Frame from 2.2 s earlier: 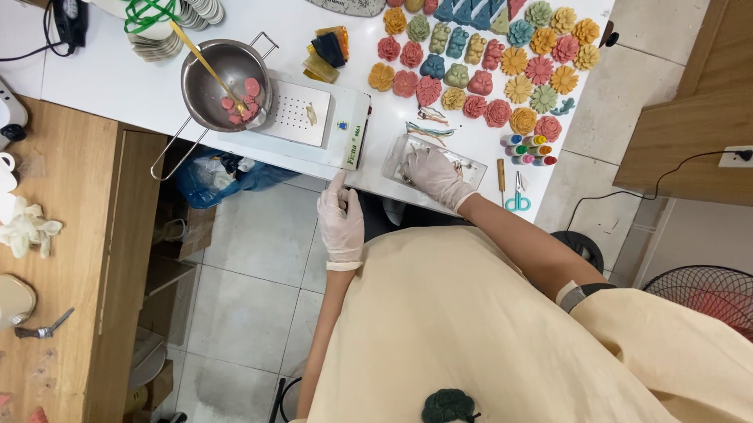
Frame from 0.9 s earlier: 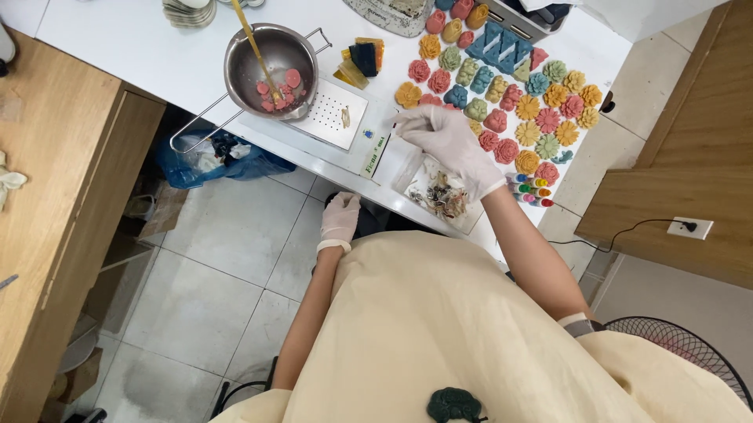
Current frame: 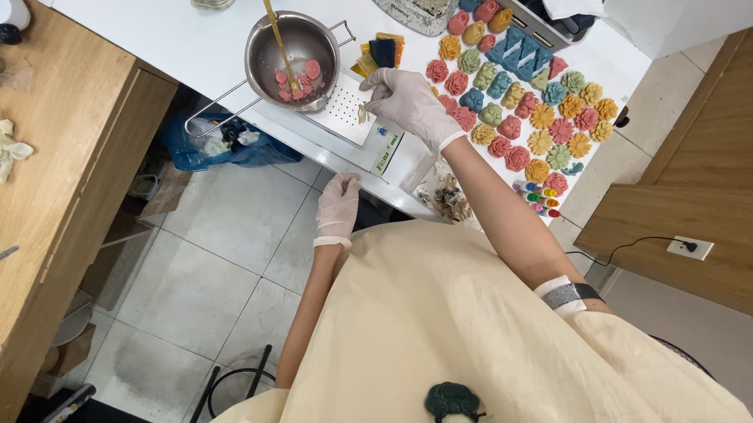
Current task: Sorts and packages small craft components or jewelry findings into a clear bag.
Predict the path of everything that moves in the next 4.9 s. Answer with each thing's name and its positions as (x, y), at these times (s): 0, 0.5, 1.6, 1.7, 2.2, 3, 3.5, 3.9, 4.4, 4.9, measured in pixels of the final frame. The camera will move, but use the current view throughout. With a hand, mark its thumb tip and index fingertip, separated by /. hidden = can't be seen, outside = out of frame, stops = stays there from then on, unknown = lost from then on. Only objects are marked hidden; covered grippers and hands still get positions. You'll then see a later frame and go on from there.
left hand: (353, 180)/(357, 177) (356, 184)/(359, 182) (384, 181)/(376, 182) (383, 182)/(375, 182) (380, 171)/(374, 170) (388, 162)/(380, 159) (424, 187)/(419, 183) (422, 178)/(419, 177) (445, 179)/(441, 173) (455, 178)/(452, 176)
right hand: (371, 111)/(367, 93) (382, 102)/(371, 96) (473, 175)/(464, 168) (473, 178)/(464, 171) (472, 179)/(461, 173) (447, 179)/(452, 180) (450, 181)/(455, 183) (442, 181)/(443, 183) (453, 192)/(459, 185) (466, 191)/(471, 185)

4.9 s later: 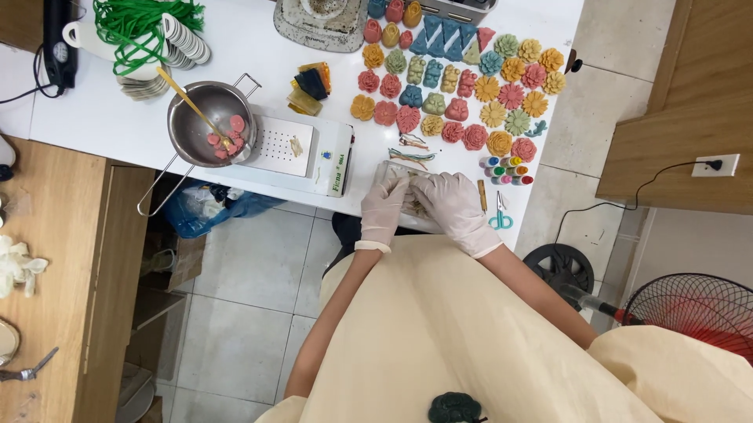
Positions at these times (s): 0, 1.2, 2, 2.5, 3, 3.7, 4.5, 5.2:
short beige wick piece: hidden (407, 180) (319, 150) (297, 141) (294, 141) (301, 136) (306, 140) hidden
left hand: (406, 182)/(406, 180) (397, 180)/(401, 182) (315, 183)/(336, 183) (304, 186)/(316, 182) (307, 185)/(317, 181) (302, 179)/(311, 173) (294, 172)/(293, 158) (308, 184)/(309, 174)
right hand: (418, 193)/(422, 186) (415, 182)/(411, 177) (326, 143)/(323, 142) (304, 139)/(305, 134) (299, 136)/(305, 132) (308, 120)/(308, 125) (319, 126)/(314, 132) (397, 123)/(392, 125)

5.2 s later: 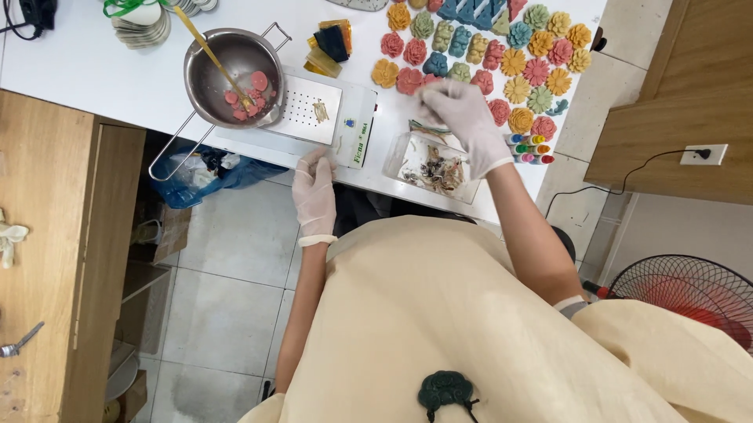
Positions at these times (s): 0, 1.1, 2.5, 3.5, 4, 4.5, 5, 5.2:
short beige wick piece: hidden (426, 163) (442, 157) (365, 126) (266, 95) (272, 93) (333, 94) (328, 103)
left hand: (324, 160)/(324, 148) (420, 166)/(419, 158) (435, 160)/(436, 161) (363, 132)/(360, 126) (236, 101)/(241, 99) (264, 99)/(268, 98) (277, 123)/(271, 116) (300, 164)/(300, 159)
right hand: (422, 97)/(415, 99) (429, 167)/(425, 167) (452, 164)/(446, 163) (373, 129)/(381, 127) (282, 94)/(286, 92) (282, 93)/(283, 89) (337, 91)/(340, 91) (333, 100)/(336, 95)

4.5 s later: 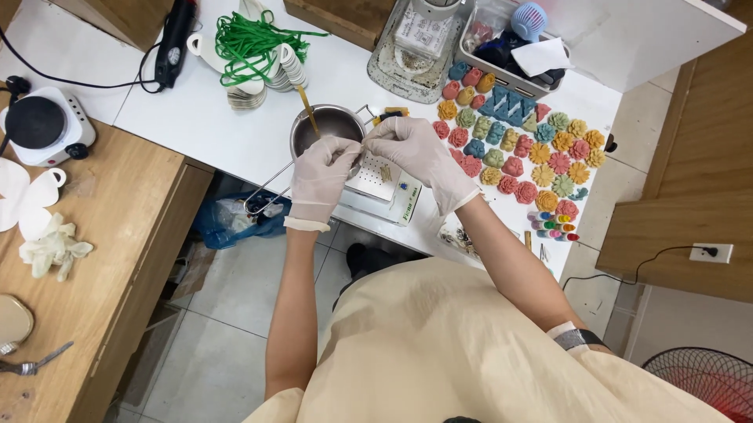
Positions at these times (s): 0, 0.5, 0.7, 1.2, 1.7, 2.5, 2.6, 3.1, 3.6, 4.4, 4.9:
short beige wick piece: (362, 146) (399, 154) (393, 160) (386, 161) hidden hidden hidden hidden hidden hidden hidden
short beige wick piece: hidden hidden hidden hidden hidden hidden hidden (461, 228) (440, 224) (375, 160) (379, 161)
left hand: (358, 149)/(359, 149) (362, 168)/(358, 163) (368, 204)/(366, 200) (360, 204)/(363, 201) (377, 206)/(378, 205) (427, 232)/(426, 230) (431, 234)/(431, 232) (452, 231)/(446, 218) (438, 231)/(438, 233) (372, 184)/(366, 164) (375, 185)/(370, 164)
right hand: (370, 147)/(369, 144) (404, 152)/(405, 152) (398, 158)/(400, 155) (394, 158)/(396, 153) (412, 143)/(411, 146) (448, 220)/(450, 217) (450, 218)/(453, 215) (476, 230)/(471, 225) (449, 224)/(446, 218) (376, 154)/(371, 145) (386, 145)/(383, 145)

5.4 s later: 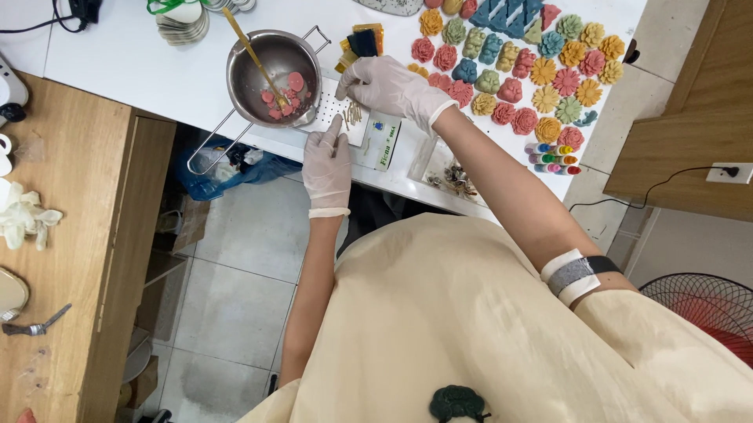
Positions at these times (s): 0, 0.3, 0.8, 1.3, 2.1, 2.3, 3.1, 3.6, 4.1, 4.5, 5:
left hand: (344, 139)/(338, 118) (348, 139)/(338, 116) (346, 134)/(340, 116) (342, 145)/(327, 121) (349, 163)/(341, 147) (337, 146)/(325, 128) (333, 132)/(326, 112) (338, 136)/(335, 117) (333, 145)/(323, 125) (392, 180)/(390, 162) (415, 195)/(410, 180)
right hand: (350, 90)/(343, 94) (350, 92)/(341, 96) (382, 85)/(372, 82) (374, 148)/(371, 140) (382, 134)/(382, 132) (356, 95)/(351, 92) (335, 96)/(335, 92) (343, 93)/(341, 90) (471, 178)/(466, 168) (445, 189)/(444, 178) (464, 181)/(459, 176)

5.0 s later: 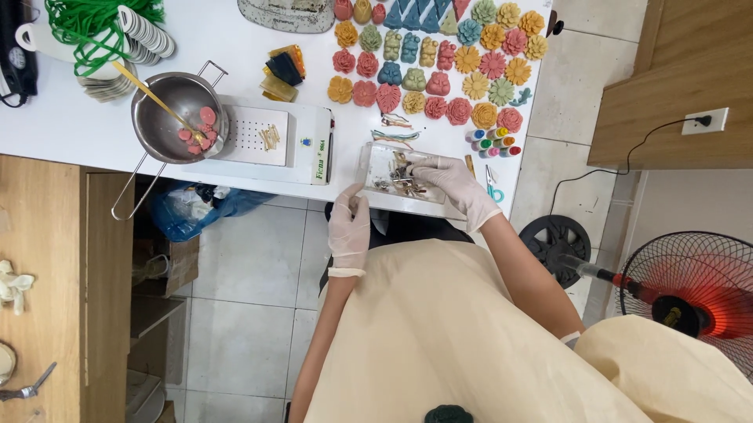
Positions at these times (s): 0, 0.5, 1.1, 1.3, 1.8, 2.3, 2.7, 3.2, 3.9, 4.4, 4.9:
clear plastic box of wicks: (404, 176) (388, 173) stops
short beige wick piece: hidden hidden hidden hidden hidden hidden hidden hidden (388, 172) (369, 175) (266, 135)
small dark wick tab: hidden (395, 180) (404, 186) (400, 153) (299, 150) (294, 168) stops
left hand: (363, 198)/(357, 184) (397, 188)/(401, 187) (399, 202)/(399, 206) (383, 200)/(387, 205) (348, 207)/(355, 208) (324, 212)/(332, 210) (348, 198)/(354, 197) (351, 201)/(357, 199) (390, 181)/(394, 181) (364, 181)/(370, 181) (291, 184)/(301, 180)
right hand: (418, 174)/(414, 170) (406, 183)/(398, 180) (413, 177)/(412, 175) (411, 150)/(405, 149) (306, 149)/(300, 146) (345, 121)/(341, 118) (391, 187)/(393, 177) (387, 179)/(385, 173) (399, 172)/(393, 166) (370, 168)/(367, 165) (272, 126)/(270, 123)

